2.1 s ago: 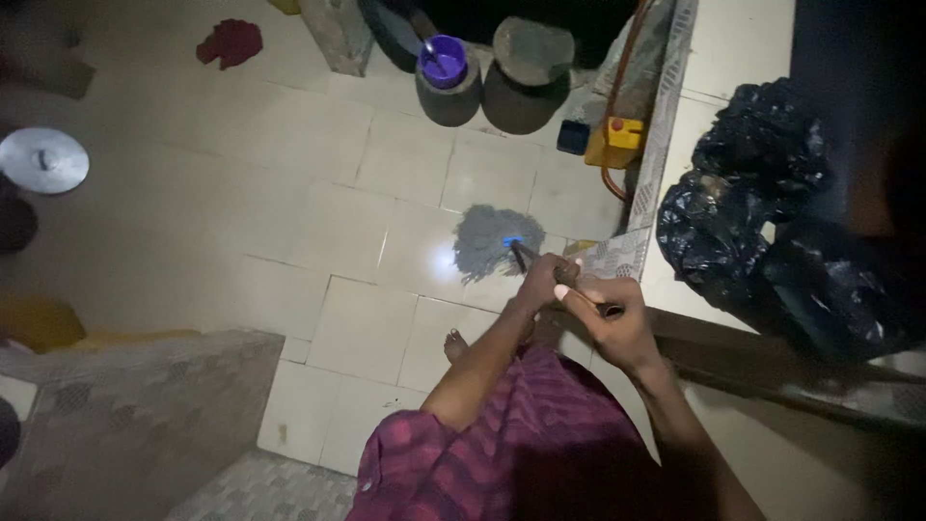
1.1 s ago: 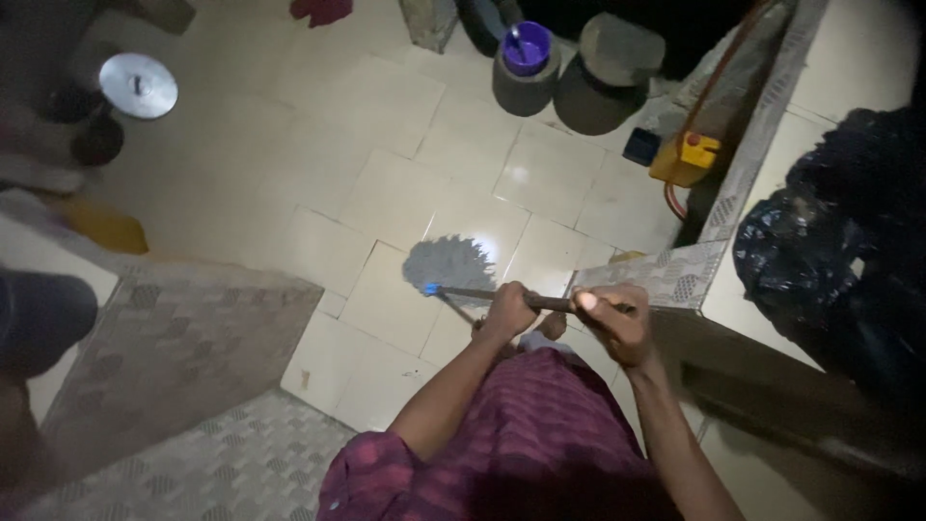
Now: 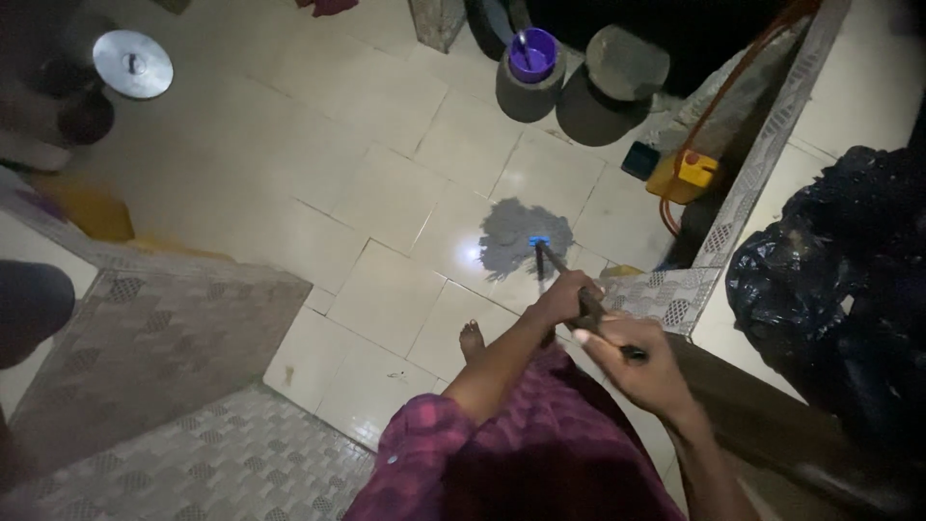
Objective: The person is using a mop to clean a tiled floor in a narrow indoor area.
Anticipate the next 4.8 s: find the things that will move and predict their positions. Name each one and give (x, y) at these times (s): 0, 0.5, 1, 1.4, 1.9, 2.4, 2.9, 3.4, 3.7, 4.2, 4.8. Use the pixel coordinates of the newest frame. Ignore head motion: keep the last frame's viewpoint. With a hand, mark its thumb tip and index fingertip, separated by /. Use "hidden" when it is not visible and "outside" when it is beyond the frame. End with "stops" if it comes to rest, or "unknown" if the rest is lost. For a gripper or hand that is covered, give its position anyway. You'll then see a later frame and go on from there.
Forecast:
grey string mop with dark handle and blue socket: (538, 243) (468, 252) (379, 292) (375, 305) (465, 223) (448, 228) (361, 277) (357, 293) (398, 220) (486, 179) (390, 272)
left hand: (600, 298)/(587, 300) (569, 312)/(564, 295) (490, 293)/(489, 294) (451, 293)/(456, 301) (541, 257)/(539, 260) (556, 268)/(548, 260) (472, 281)/(469, 284) (427, 290)/(417, 298) (470, 248)/(455, 235) (554, 225)/(537, 224) (524, 287)/(514, 287)
right hand: (582, 337)/(620, 351) (627, 333)/(654, 356) (507, 309)/(540, 321) (477, 316)/(485, 312) (525, 280)/(540, 288) (596, 256)/(604, 270) (494, 284)/(527, 286) (411, 323)/(440, 322) (427, 296)/(441, 305) (524, 226)/(527, 243) (570, 254)/(582, 273)

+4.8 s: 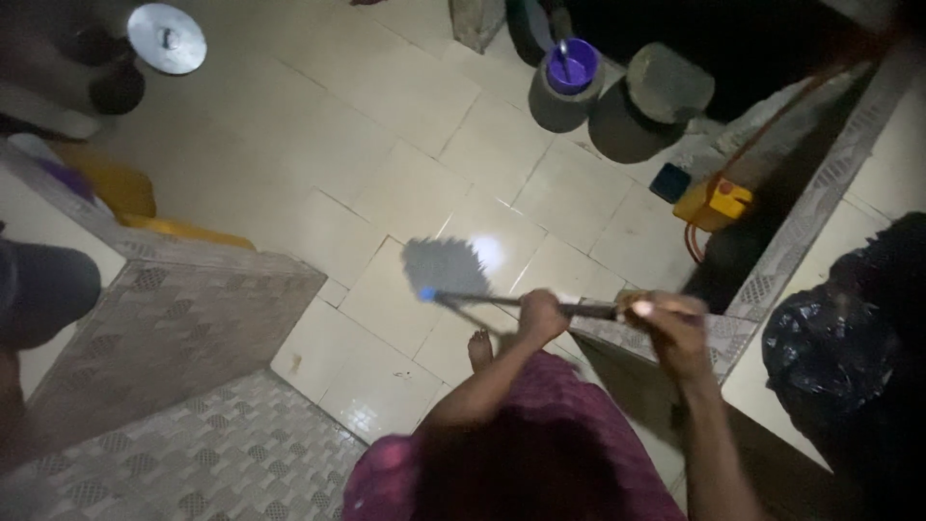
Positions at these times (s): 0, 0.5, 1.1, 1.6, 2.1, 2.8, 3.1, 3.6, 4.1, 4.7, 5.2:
grey string mop with dark handle and blue socket: (434, 294) (443, 316) (569, 274) (471, 313) (399, 383) (645, 405) (621, 419) (473, 480) outside (497, 434) (421, 444)
left hand: (565, 318)/(554, 318) (539, 317)/(522, 336) (623, 334)/(615, 324) (583, 387)/(573, 374) (501, 396)/(491, 404) (677, 428)/(664, 419) (670, 442)/(661, 437) (576, 484)/(569, 468) (452, 474)/(450, 485) (553, 436)/(547, 414) (562, 422)/(546, 412)
right hand: (645, 310)/(655, 331) (573, 362)/(572, 354) (616, 386)/(624, 392) (670, 446)/(662, 467) (552, 496)/(575, 498) outside outside outside outside outside outside

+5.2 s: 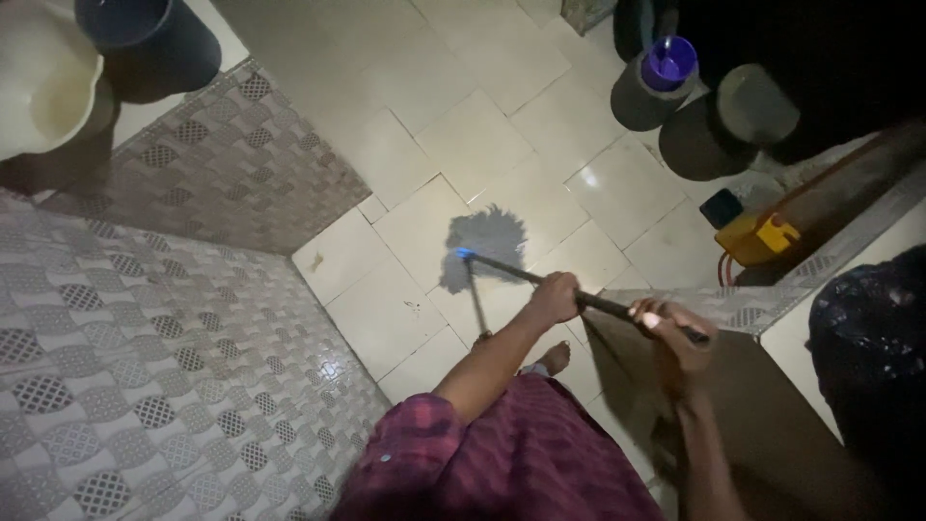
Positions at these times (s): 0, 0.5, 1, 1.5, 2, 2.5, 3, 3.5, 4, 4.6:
grey string mop with dark handle and blue socket: (469, 255) (369, 276) (460, 212) (577, 134) (514, 129) (462, 128) (434, 178) (445, 46) (494, 3) (447, 71)
left hand: (588, 301)/(574, 291) (477, 280)/(470, 292) (527, 223)/(511, 242) (627, 166)/(615, 154) (606, 181)/(599, 174) (548, 163)/(544, 163) (499, 167)/(504, 180) (489, 88)/(495, 98) (548, 77)/(540, 80) (525, 101)/(518, 102)
right hand: (648, 321)/(654, 338) (513, 288)/(526, 298) (539, 249)/(534, 253) (650, 141)/(660, 155) (691, 132)/(692, 149) (621, 124)/(637, 134) (552, 105)/(570, 112) (494, 50)/(516, 53) (540, 2)/(549, 19) outside/(542, 2)

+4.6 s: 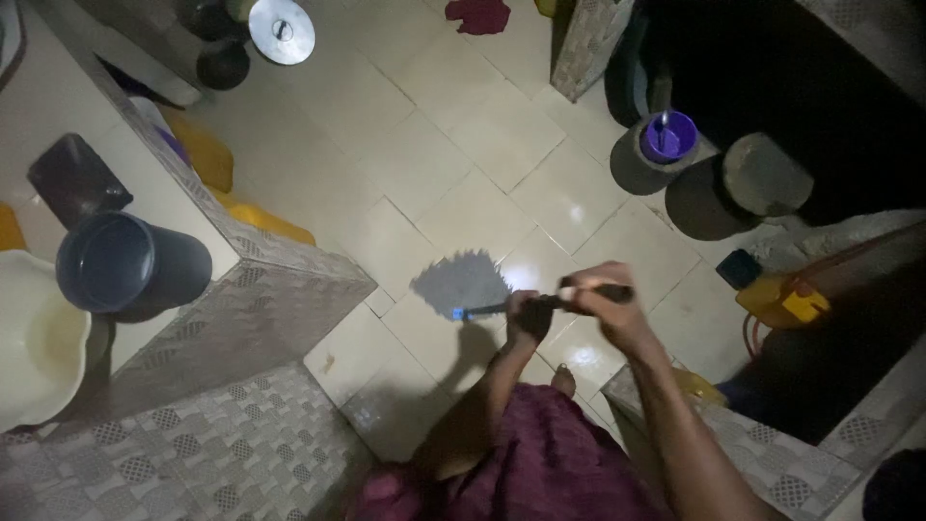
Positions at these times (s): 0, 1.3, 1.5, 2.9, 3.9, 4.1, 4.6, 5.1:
grey string mop with dark handle and blue socket: (464, 311) (491, 298) (478, 329) (556, 258) (528, 281) (574, 259) (593, 273) (480, 319)
left hand: (546, 297)/(538, 295) (571, 265)/(562, 270) (543, 269)/(543, 283) (619, 282)/(611, 291) (575, 341)/(564, 346) (598, 315)/(583, 319) (651, 305)/(628, 308) (583, 334)/(576, 340)
right hand: (575, 285)/(583, 306) (632, 226)/(645, 254) (599, 236)/(606, 258) (672, 281)/(666, 307) (550, 386)/(573, 387) (554, 362)/(566, 371) (697, 319)/(704, 344) (685, 322)/(691, 350)

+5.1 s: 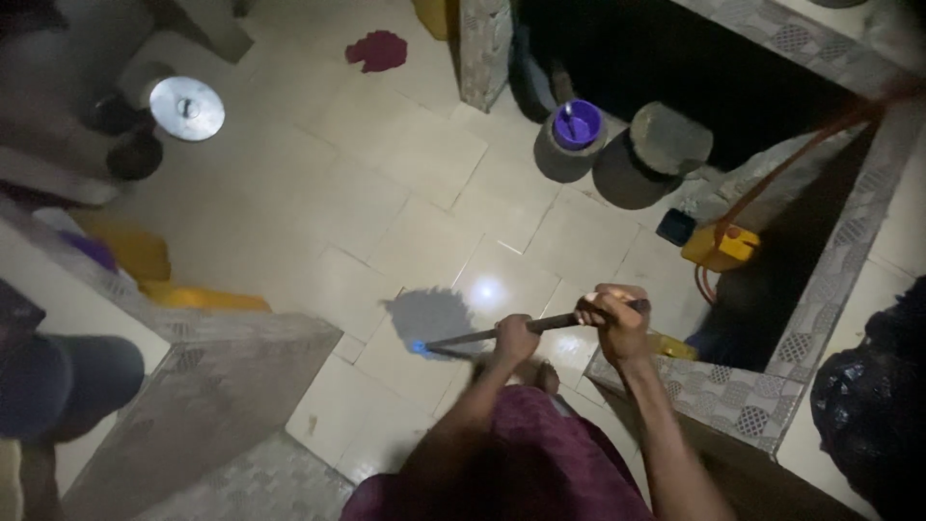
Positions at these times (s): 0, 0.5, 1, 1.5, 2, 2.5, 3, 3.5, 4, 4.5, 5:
grey string mop with dark handle and blue socket: (425, 344) (451, 346) (531, 230) (559, 276) (472, 356) (476, 366) (592, 322) (550, 355) (388, 374) (343, 462) (338, 447)
left hand: (536, 330)/(531, 337) (521, 326)/(491, 314) (549, 252)/(553, 244) (625, 287)/(622, 281) (572, 337)/(576, 327) (521, 357)/(497, 339) (629, 336)/(615, 308) (639, 367)/(631, 365) (505, 375)/(499, 366) (422, 396)/(426, 411) (407, 391)/(412, 394)
right hand: (597, 293)/(610, 318) (550, 351)/(580, 348) (588, 331)/(606, 333) (678, 298)/(687, 320) (644, 318)/(648, 343) (554, 386)/(583, 393) (635, 366)/(655, 377) (713, 378)/(704, 402) (556, 402)/(562, 418) (424, 473)/(461, 452) (399, 506)/(423, 479)

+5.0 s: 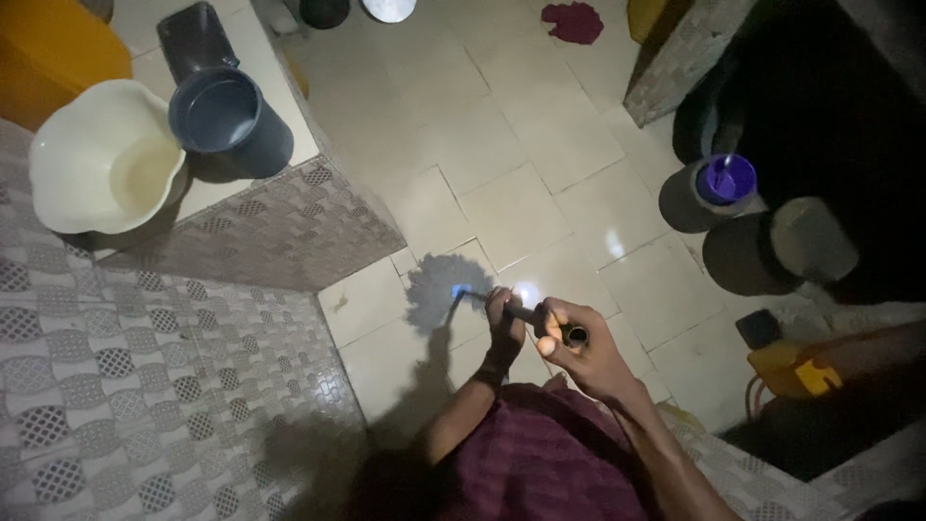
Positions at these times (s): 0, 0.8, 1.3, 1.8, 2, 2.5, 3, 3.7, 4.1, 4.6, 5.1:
grey string mop with dark handle and blue socket: (460, 291) (480, 252) (433, 243) (451, 343) (458, 342) (530, 289) (470, 302) (433, 315) (558, 281) (615, 307) (524, 306)
left hand: (515, 293)/(514, 299) (558, 291)/(557, 289) (510, 270)/(501, 278) (523, 311)/(512, 315) (529, 317)/(504, 306) (575, 307)/(572, 298) (574, 320)/(574, 321) (539, 332)/(489, 304) (602, 330)/(591, 295) (645, 362)/(646, 352) (610, 368)/(605, 360)
right hand: (535, 344)/(552, 341) (626, 305)/(637, 335) (532, 319)/(553, 330) (516, 331)/(558, 327) (524, 335)/(537, 355) (546, 327)/(569, 354) (642, 319)/(673, 345) (531, 319)/(538, 345) (595, 323)/(590, 340) (686, 369)/(699, 397) (728, 395)/(704, 403)

